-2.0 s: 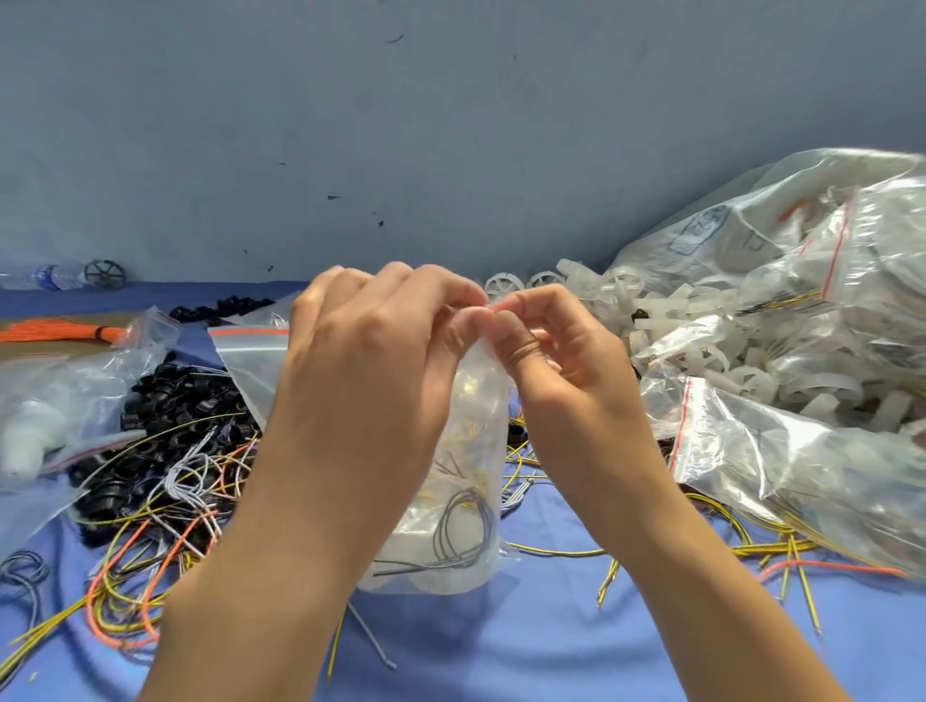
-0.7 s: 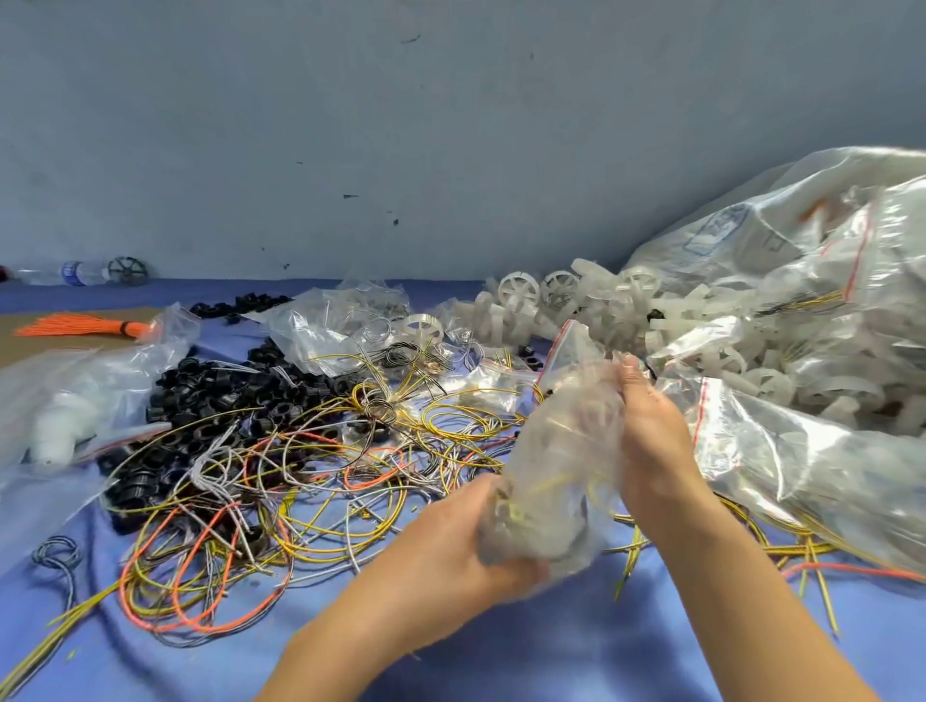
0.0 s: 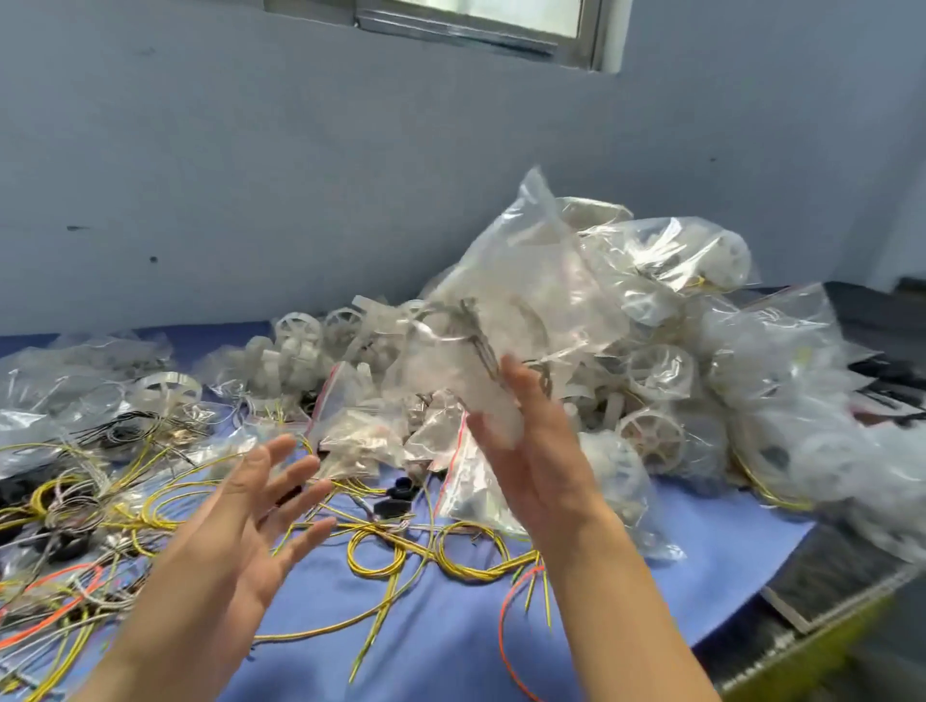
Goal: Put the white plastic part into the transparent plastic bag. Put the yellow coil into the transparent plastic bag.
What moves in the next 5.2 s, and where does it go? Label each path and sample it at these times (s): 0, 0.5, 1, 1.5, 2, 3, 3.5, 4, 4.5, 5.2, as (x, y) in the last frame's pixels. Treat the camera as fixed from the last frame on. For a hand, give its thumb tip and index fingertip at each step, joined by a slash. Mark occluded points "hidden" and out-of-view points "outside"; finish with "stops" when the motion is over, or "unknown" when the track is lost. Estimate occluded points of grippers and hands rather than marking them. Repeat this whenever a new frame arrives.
filled clear plastic bag: (506, 311) (671, 481) stops
transparent plastic bag: hidden hidden outside outside hidden outside (285, 430) (305, 596) (299, 575) (335, 527)
left hand: (259, 455)/(299, 445) (290, 469)/(324, 473) (149, 494)/(171, 491) outside outside outside (156, 548)/(179, 551) (8, 589)/(7, 564) (181, 538)/(183, 533) (168, 520)/(163, 515)
right hand: (501, 359)/(492, 352) (614, 384)/(591, 403) (325, 429)/(305, 416) outside outside outside (304, 489)/(306, 473) (377, 507)/(384, 490) (354, 483)/(340, 439) (442, 407)/(443, 392)

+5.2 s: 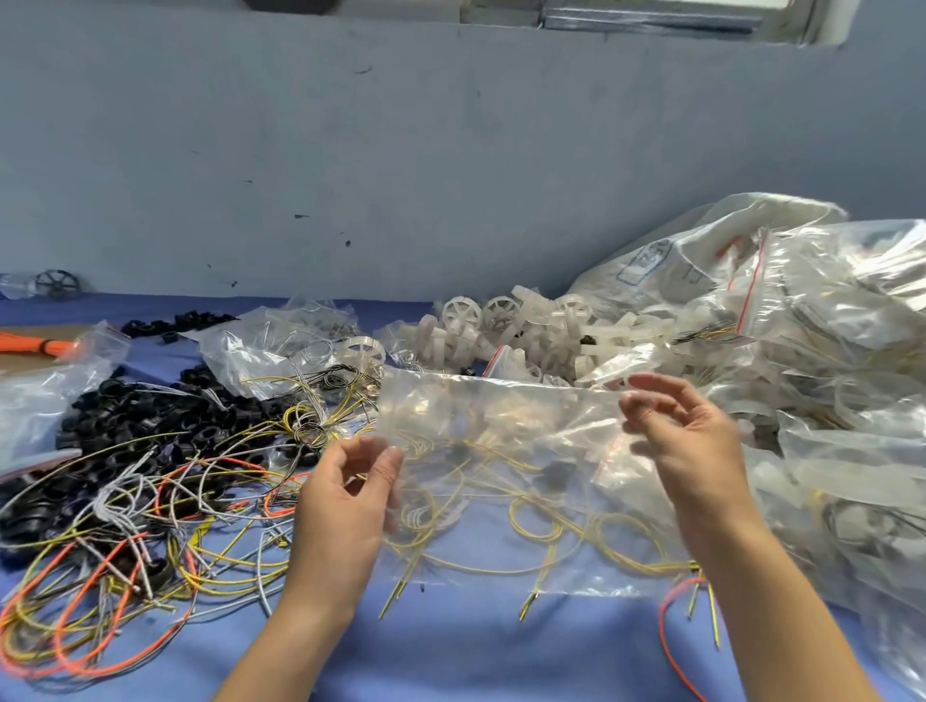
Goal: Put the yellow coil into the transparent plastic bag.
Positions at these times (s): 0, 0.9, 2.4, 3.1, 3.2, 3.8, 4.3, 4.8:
transparent plastic bag: (528, 485) (594, 609) (572, 602) stops
yellow wire coil: (382, 447) (382, 447) (401, 393) (396, 472) (388, 475) (368, 490) (404, 395) (425, 401)
left hand: (393, 450)/(390, 446) (411, 549)/(430, 531) (369, 400)/(371, 389) (351, 446)/(362, 432) (325, 443)/(334, 434) (272, 436)/(286, 438) (361, 453)/(382, 464) (420, 468)/(447, 469)
right hand: (621, 399)/(627, 384) (426, 592)/(464, 548) (482, 436)/(477, 403) (443, 488)/(431, 487) (439, 494)/(427, 478) (436, 522)/(418, 518) (439, 453)/(416, 446) (401, 462)/(406, 456)

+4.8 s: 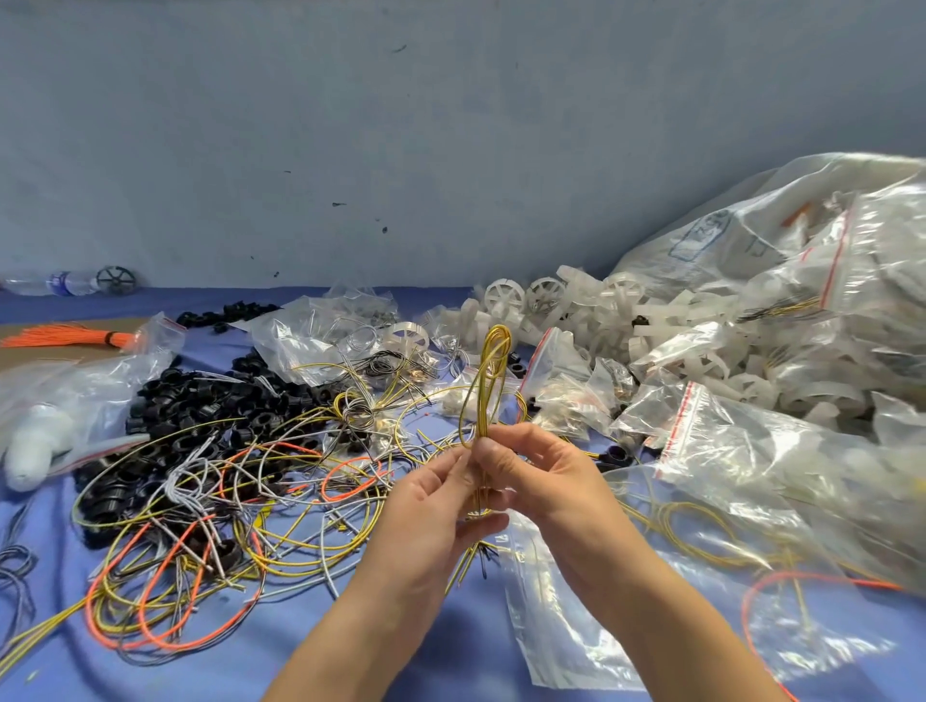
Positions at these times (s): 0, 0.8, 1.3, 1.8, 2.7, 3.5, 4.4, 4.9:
transparent plastic bag: (673, 586) (672, 561) (596, 527) (607, 523) (641, 534) (642, 565) (660, 556) (664, 523)
yellow wire coil: (489, 384) (484, 520) (581, 533) (666, 545) (675, 591) (704, 573) (718, 573) (726, 553)
gray wire coil: (462, 472) (462, 472) (462, 472) (462, 472) (462, 472) (462, 472) (388, 441) (393, 412)
left hand: (485, 453)/(510, 455) (438, 544)/(439, 592) (499, 510)/(498, 558) (513, 521)/(535, 543) (517, 534)/(492, 491) (321, 448)/(317, 404) (392, 450)/(413, 454) (396, 427)/(414, 430)
right hand: (467, 447)/(469, 441) (536, 480)/(528, 480) (466, 479)/(460, 474) (504, 467)/(491, 465) (586, 457)/(566, 457) (476, 512)/(473, 501) (519, 509)/(536, 476) (573, 460)/(569, 460)

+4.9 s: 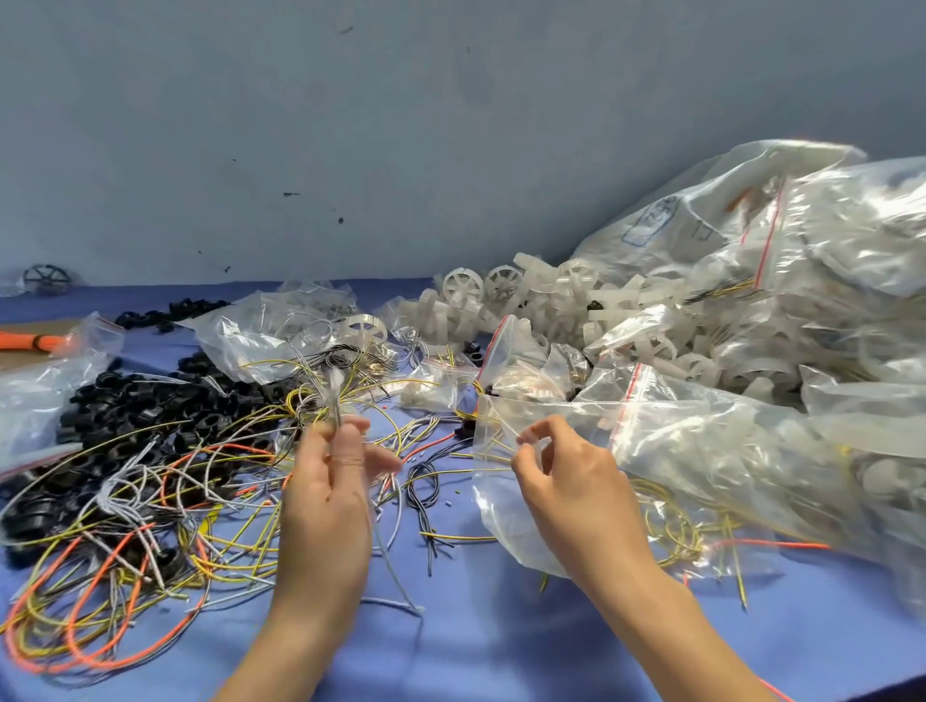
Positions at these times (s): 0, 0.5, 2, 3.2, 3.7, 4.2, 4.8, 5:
transparent plastic bag: (608, 499) (606, 490) (571, 505) (560, 494) (560, 489) (553, 496) (569, 513) (569, 509)
yellow wire coil: (666, 524) (673, 528) (648, 537) (585, 552) (585, 549) (576, 551) (637, 519) (644, 510)
gray wire coil: (337, 405) (440, 430) hidden (513, 468) (512, 465) hidden hidden hidden
black wire coil: (422, 489) (422, 489) (422, 489) (394, 446) (368, 463) (408, 457) hidden hidden
left hand: (340, 420)/(361, 422) (423, 464)/(437, 454) (524, 493)/(520, 451) (396, 443)/(402, 446) (338, 485)/(350, 484) (387, 456)/(390, 445) (488, 416)/(454, 448) (486, 402)/(445, 428)
right hand: (524, 444)/(521, 444) (525, 424)/(517, 440) (471, 441)/(460, 445) (530, 404)/(516, 416) (534, 403)/(525, 419) (498, 411)/(485, 426) (433, 450)/(424, 458) (447, 440)/(440, 454)

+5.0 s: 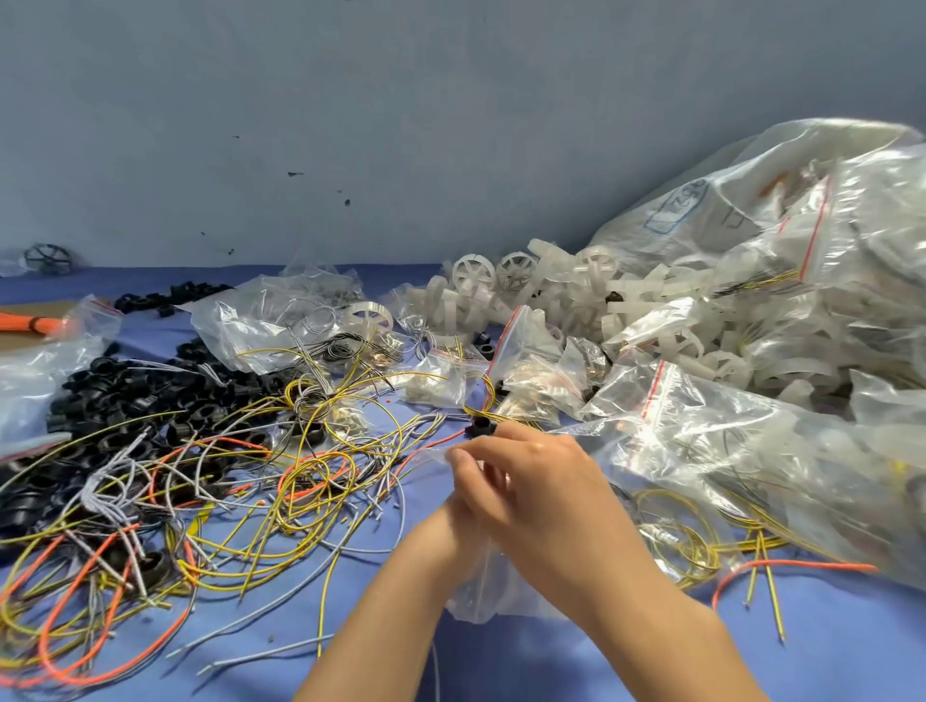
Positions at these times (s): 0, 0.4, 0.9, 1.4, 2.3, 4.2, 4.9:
transparent plastic bag: (586, 528) (544, 542) (518, 519) (544, 454) (532, 541) (535, 500) (531, 490)
yellow wire coil: (677, 538) (666, 533) (595, 564) (619, 557) (669, 544) (637, 535) (590, 577)
black wire coil: hidden hidden (559, 496) (584, 484) hidden hidden hidden
white plastic wheel part: hidden hidden (446, 301) (440, 298) (393, 459) (443, 452) (517, 493)
white plastic wheel part: hidden hidden hidden hidden (299, 434) (397, 411) (400, 380)
left hand: (495, 406)/(449, 433) (453, 517)/(500, 513) (455, 324)/(459, 309) (491, 313)/(464, 288) (360, 437)/(271, 444) (453, 460)/(466, 467) (372, 357)/(378, 367)
right hand: (451, 446)/(443, 459) (459, 442)/(452, 457) (517, 354)/(505, 386) (542, 322)/(529, 351) (403, 445)/(411, 427) (432, 445)/(418, 423) (524, 409)/(499, 400)

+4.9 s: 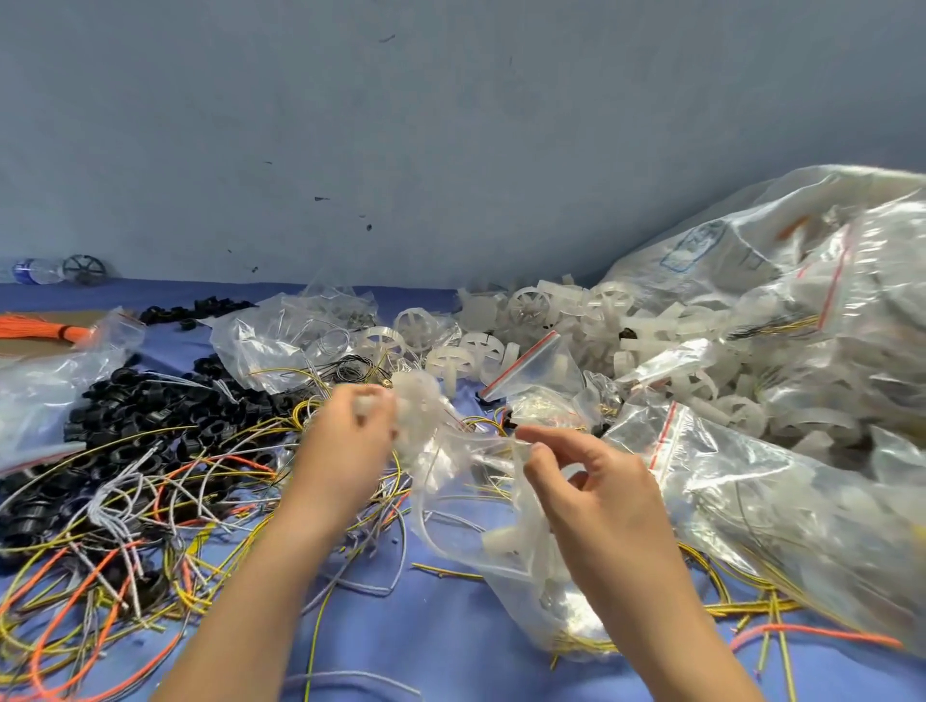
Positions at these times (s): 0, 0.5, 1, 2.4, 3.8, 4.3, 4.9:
transparent plastic bag: (535, 536) (557, 554) (562, 563) (515, 558) (549, 569) (557, 590) (560, 568)
yellow wire coil: (593, 634) (654, 607) (650, 627) (586, 628) (650, 639) (646, 665) (664, 645)
black wire coil: hidden hidden (623, 573) hidden (604, 578) (599, 602) (618, 591)
white plastic wheel part: (409, 412) (433, 511) hidden (467, 525) hidden hidden hidden
small zip bag of metal parts: hidden hidden hidden (440, 447) (372, 543) (529, 561) (551, 561)
left hand: (383, 386)/(388, 396) (418, 496)/(450, 501) (426, 519)/(440, 488) (436, 451)/(406, 463) (353, 537)/(383, 525) (417, 581)/(459, 539) (384, 486)/(402, 497)
right hand: (532, 450)/(506, 440) (444, 478)/(428, 444) (397, 498)/(381, 467) (534, 426)/(509, 416) (442, 504)/(422, 507) (385, 558)/(366, 559) (433, 509)/(418, 511)

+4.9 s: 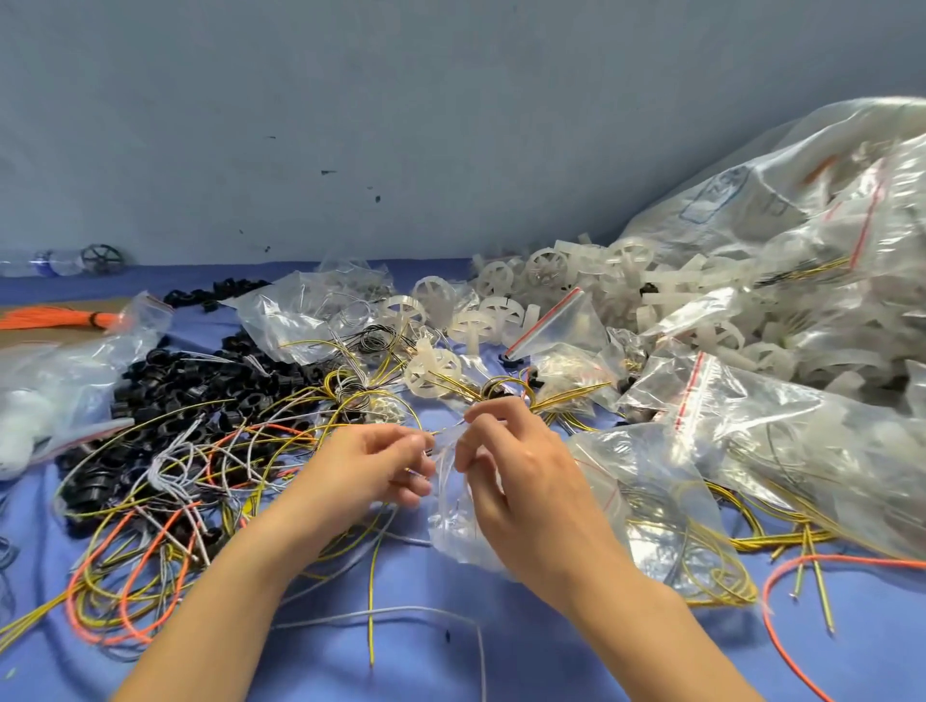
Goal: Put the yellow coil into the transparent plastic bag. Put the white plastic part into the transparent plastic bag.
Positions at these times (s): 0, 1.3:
left hand: (422, 443)/(440, 453) (492, 446)/(484, 465)
right hand: (475, 459)/(460, 461) (501, 413)/(486, 410)

